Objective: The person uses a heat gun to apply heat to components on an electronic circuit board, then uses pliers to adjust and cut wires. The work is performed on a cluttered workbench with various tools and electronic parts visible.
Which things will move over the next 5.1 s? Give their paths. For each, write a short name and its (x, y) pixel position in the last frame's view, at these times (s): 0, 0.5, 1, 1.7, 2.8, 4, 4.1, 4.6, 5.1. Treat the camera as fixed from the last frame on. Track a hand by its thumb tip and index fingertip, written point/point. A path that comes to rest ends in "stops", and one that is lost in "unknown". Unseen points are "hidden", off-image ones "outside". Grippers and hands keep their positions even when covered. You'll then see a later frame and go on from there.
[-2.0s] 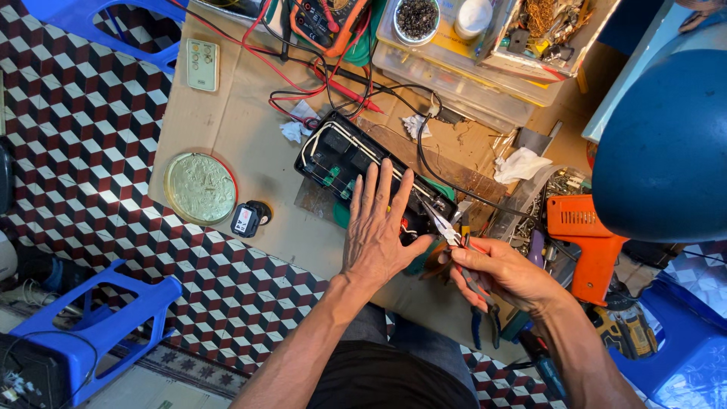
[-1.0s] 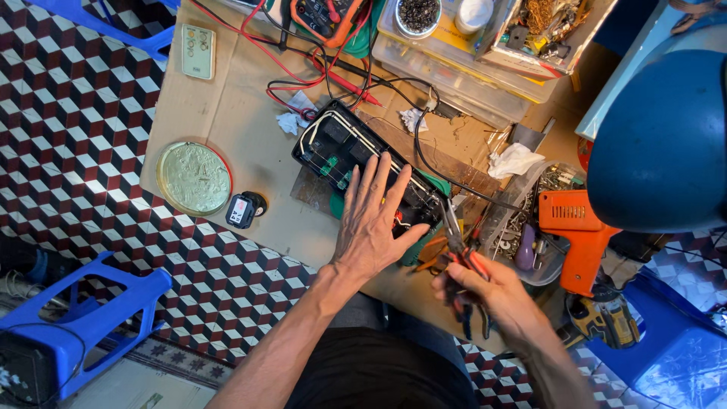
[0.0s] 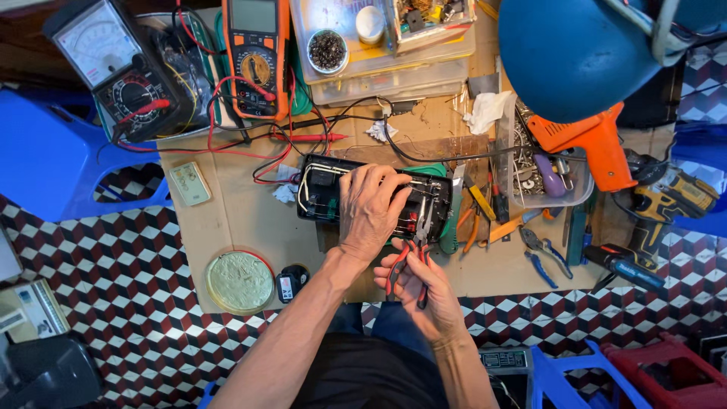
red-and-black-handled needle-nose pliers: (416, 247) (412, 236) (435, 237) (468, 206) (421, 233) (495, 208) stops
right hand: (416, 255)/(397, 242) (409, 241)/(391, 231) (427, 241)/(418, 254) (492, 218)/(496, 222) (413, 241)/(392, 241) (481, 218)/(494, 208) (456, 208)/(460, 201) (421, 201)/(423, 193) (421, 202)/(427, 194)

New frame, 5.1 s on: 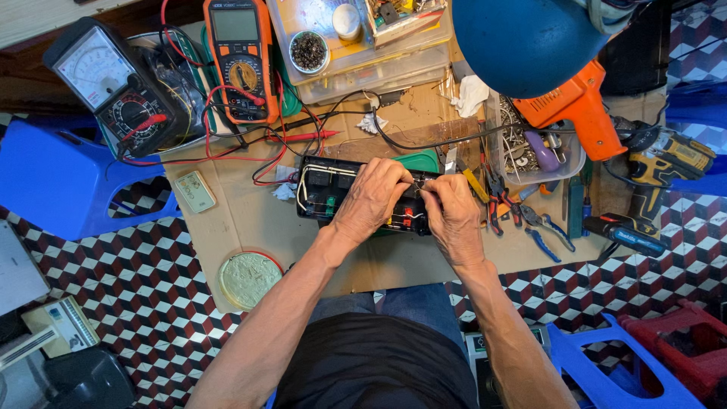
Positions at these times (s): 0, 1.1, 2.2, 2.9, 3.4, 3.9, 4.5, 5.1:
left hand: (407, 187)/(405, 179) (404, 196)/(407, 187) (393, 200)/(387, 177) (391, 199)/(389, 177) (393, 197)/(388, 177) (392, 192)/(389, 176) (395, 188)/(388, 174) (395, 186)/(388, 174)
right hand: (423, 194)/(427, 186) (444, 193)/(441, 185) (428, 207)/(430, 199) (437, 200)/(439, 193) (442, 189)/(439, 189) (413, 200)/(421, 193) (418, 193)/(421, 188) (410, 197)/(410, 203)

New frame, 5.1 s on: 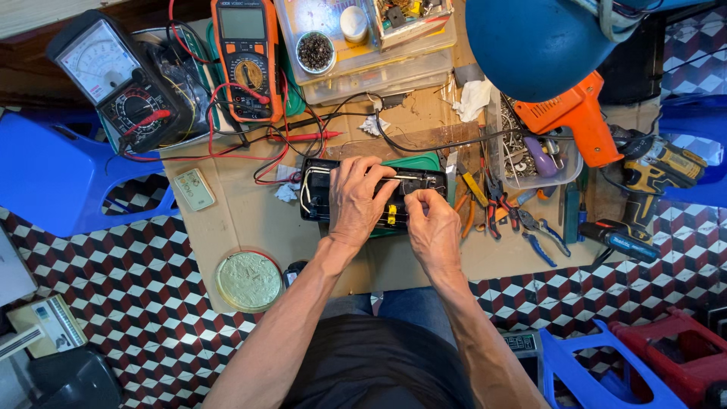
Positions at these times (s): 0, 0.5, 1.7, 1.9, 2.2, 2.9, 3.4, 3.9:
left hand: (396, 185)/(390, 172) (396, 198)/(393, 188) (401, 196)/(402, 187) (402, 197)/(403, 187) (384, 194)/(381, 183) (388, 184)/(380, 180) (393, 185)/(389, 180) (392, 187)/(388, 181)
right hand: (411, 196)/(411, 202) (414, 196)/(415, 192) (413, 197)/(413, 192) (411, 198)/(412, 191) (414, 199)/(415, 194) (415, 195)/(417, 192) (429, 188)/(431, 183) (411, 186)/(420, 180)

